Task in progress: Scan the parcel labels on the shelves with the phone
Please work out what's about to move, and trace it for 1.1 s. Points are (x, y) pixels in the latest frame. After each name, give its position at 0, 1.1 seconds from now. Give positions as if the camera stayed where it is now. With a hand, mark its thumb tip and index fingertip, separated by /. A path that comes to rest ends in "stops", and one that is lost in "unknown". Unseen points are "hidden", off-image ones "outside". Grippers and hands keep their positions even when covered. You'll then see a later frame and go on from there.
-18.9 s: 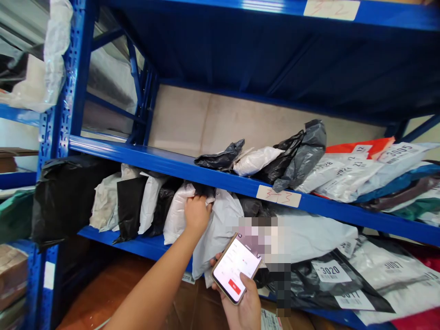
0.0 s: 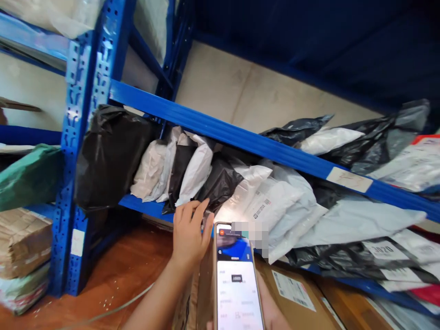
left hand: (209, 214)/(210, 204) (251, 235)/(247, 242)

